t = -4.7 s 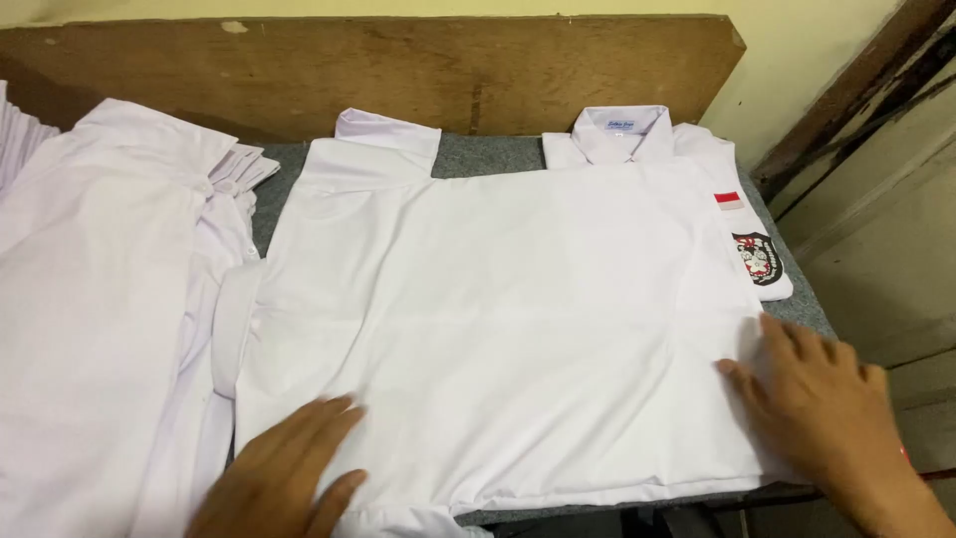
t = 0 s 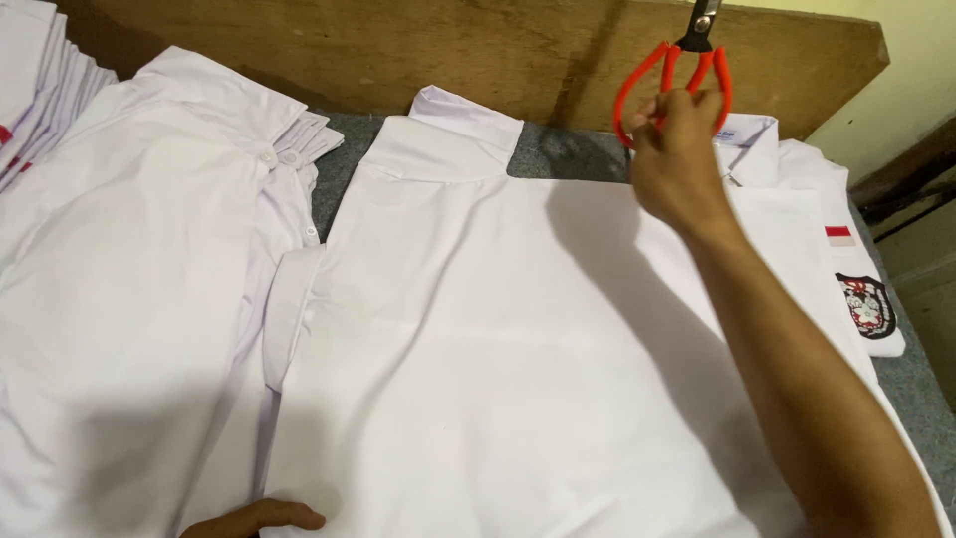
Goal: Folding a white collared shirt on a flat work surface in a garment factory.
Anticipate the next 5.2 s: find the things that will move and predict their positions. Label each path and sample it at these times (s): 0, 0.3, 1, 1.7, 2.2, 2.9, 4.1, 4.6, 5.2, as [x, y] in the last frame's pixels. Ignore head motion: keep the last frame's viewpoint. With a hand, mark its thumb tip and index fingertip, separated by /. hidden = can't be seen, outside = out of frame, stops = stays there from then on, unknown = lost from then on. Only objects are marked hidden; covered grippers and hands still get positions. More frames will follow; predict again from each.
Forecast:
white collared shirt: [560, 366] [560, 366] [560, 366] [571, 354] [563, 356] [571, 351] stops
red-handled scissors: [689, 60] [622, 77] [593, 120] stops
left hand: outside/[316, 523] outside/[318, 520] outside/[265, 417] [371, 140]/[358, 150] [363, 133]/[355, 145] [370, 128]/[357, 133] outside outside [244, 513]/[335, 428]
right hand: [645, 118]/[642, 114] [598, 164]/[594, 122] [594, 183]/[600, 180] [663, 158]/[668, 201] [731, 158]/[741, 193] [809, 144]/[818, 151] [911, 537]/[945, 525] outside outside

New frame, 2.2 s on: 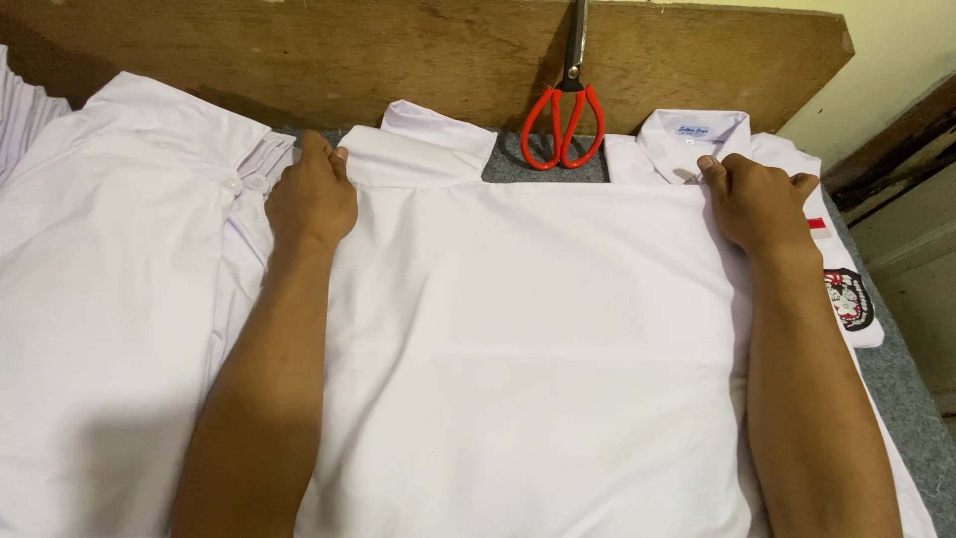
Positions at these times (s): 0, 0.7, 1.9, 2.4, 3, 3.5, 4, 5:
white collared shirt: [553, 366] [561, 361] [559, 356] [560, 354] [563, 356] [566, 343] [561, 347] [557, 350]
left hand: [333, 153]/[327, 166] [340, 148]/[327, 153] outside outside outside/[318, 474] [262, 523]/[311, 430] outside/[297, 468] [279, 529]/outside
right hand: [708, 159]/[720, 192] [784, 141]/[793, 147] [904, 525]/[935, 511] outside outside/[930, 532] [886, 469]/[887, 454] [869, 456]/[878, 426] [491, 377]/[513, 369]

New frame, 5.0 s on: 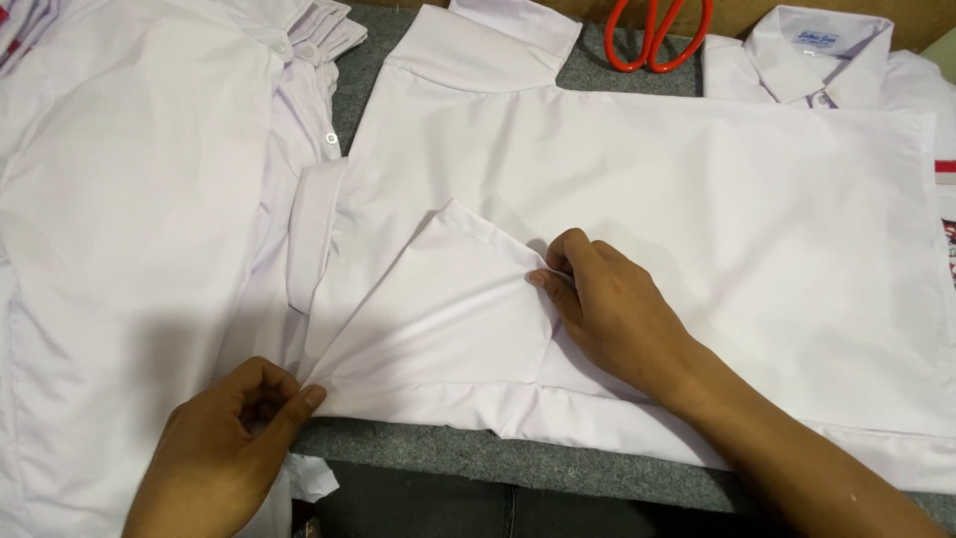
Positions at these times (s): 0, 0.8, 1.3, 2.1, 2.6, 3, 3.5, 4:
left hand: [317, 390]/[298, 419] [311, 361]/[307, 388] [310, 359]/[298, 390] [307, 359]/[310, 379] [292, 369]/[303, 383] [303, 355]/[296, 394] [310, 351]/[282, 365] [307, 367]/[277, 359]
right hand: [539, 277]/[563, 272] [728, 396]/[763, 422] [908, 407]/[921, 432] [696, 304]/[696, 296] [545, 238]/[566, 254] [555, 250]/[568, 255] [585, 343]/[600, 311] [663, 390]/[684, 366]

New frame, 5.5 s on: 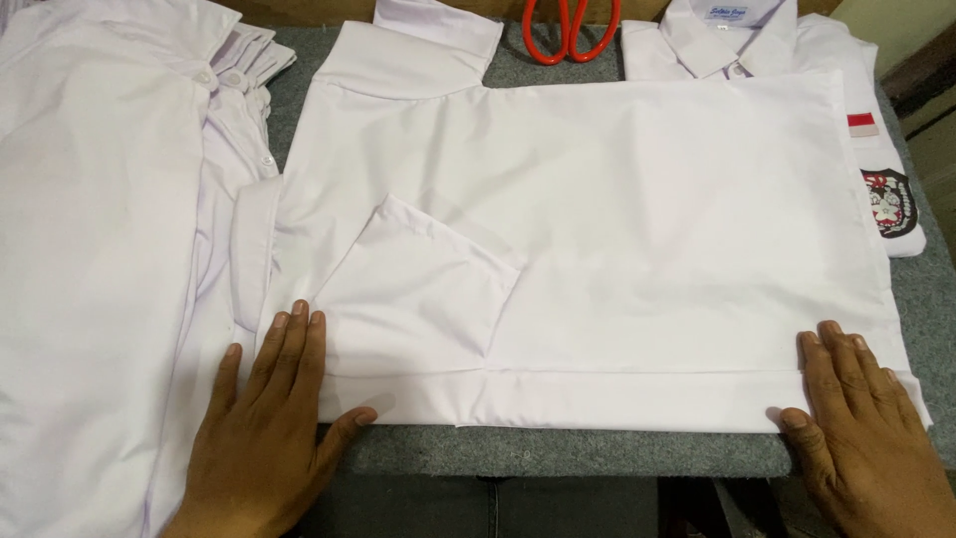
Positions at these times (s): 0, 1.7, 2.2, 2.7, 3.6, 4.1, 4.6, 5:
white collared shirt: [568, 251] [568, 251] [568, 251] [568, 251] [549, 255] [541, 243] stops
left hand: [371, 411]/[317, 317] [555, 531]/[599, 516] unknown
right hand: [781, 412]/[808, 336] [783, 410]/[810, 336] [777, 400]/[805, 333] [769, 383]/[797, 316] [297, 163]/[286, 174] [270, 192]/[279, 186] [247, 165]/[273, 180] [246, 155]/[278, 166]

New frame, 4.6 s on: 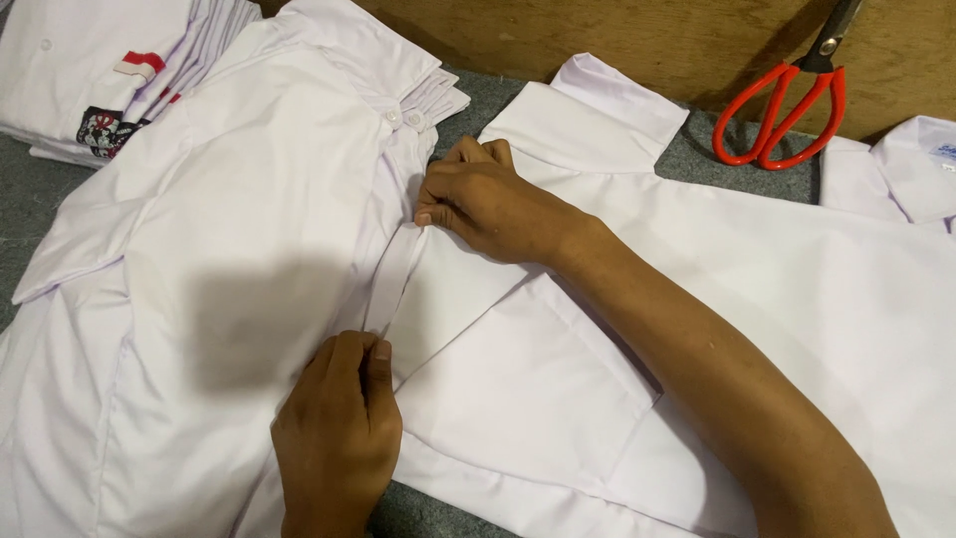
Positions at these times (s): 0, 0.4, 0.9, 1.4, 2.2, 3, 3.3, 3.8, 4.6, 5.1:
white collared shirt: [687, 366] [683, 370] [682, 372] [661, 375] [683, 373] [693, 374] [690, 371] [709, 397] [700, 406] [697, 407]
left hand: [374, 353]/[375, 358] [412, 322]/[380, 310] [401, 307]/[394, 327] [457, 259]/[433, 237] [495, 150]/[478, 147] [520, 140]/[509, 152] [522, 120]/[511, 145] [499, 167]/[496, 178] [496, 258]/[476, 233] [511, 177]/[506, 182]
right hand: [414, 217]/[429, 231] [414, 205]/[437, 219] [419, 198]/[444, 219] [697, 91]/[707, 105] outside outside outside outside outside outside

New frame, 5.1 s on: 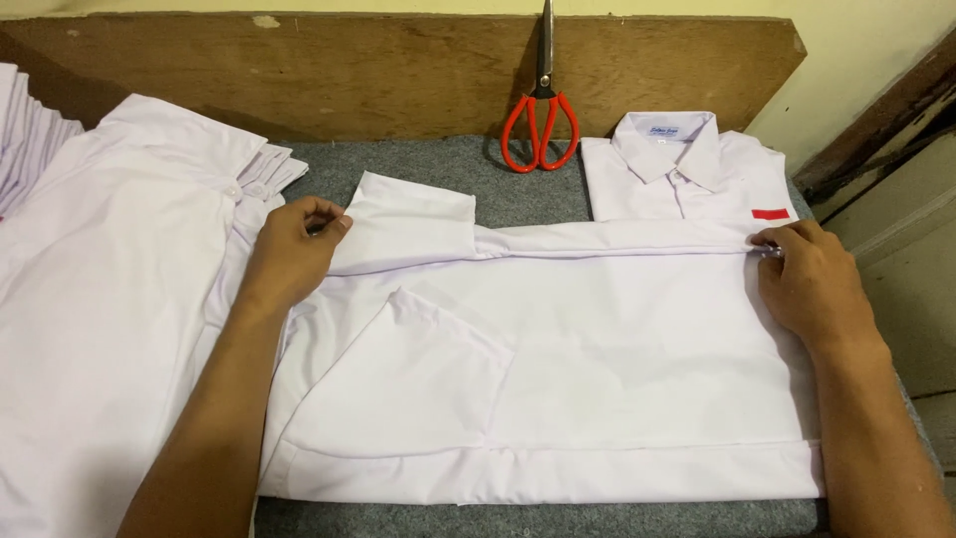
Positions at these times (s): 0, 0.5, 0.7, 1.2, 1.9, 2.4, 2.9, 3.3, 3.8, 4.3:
left hand: [346, 218]/[344, 223] [313, 279]/[357, 281] [328, 270]/[356, 262] [427, 404]/[442, 344] [342, 239]/[342, 240] [411, 314]/[397, 217] [384, 338]/[358, 223] [427, 399]/[423, 258] [433, 401]/[420, 262] [432, 409]/[420, 260]
right hand: [779, 260]/[754, 243] [780, 259]/[755, 242] [780, 260]/[754, 242] [772, 254]/[754, 240] [750, 219]/[753, 227] [677, 240]/[683, 191] [686, 238]/[714, 200] [489, 255]/[496, 193] [591, 253]/[609, 221] [702, 225]/[736, 212]

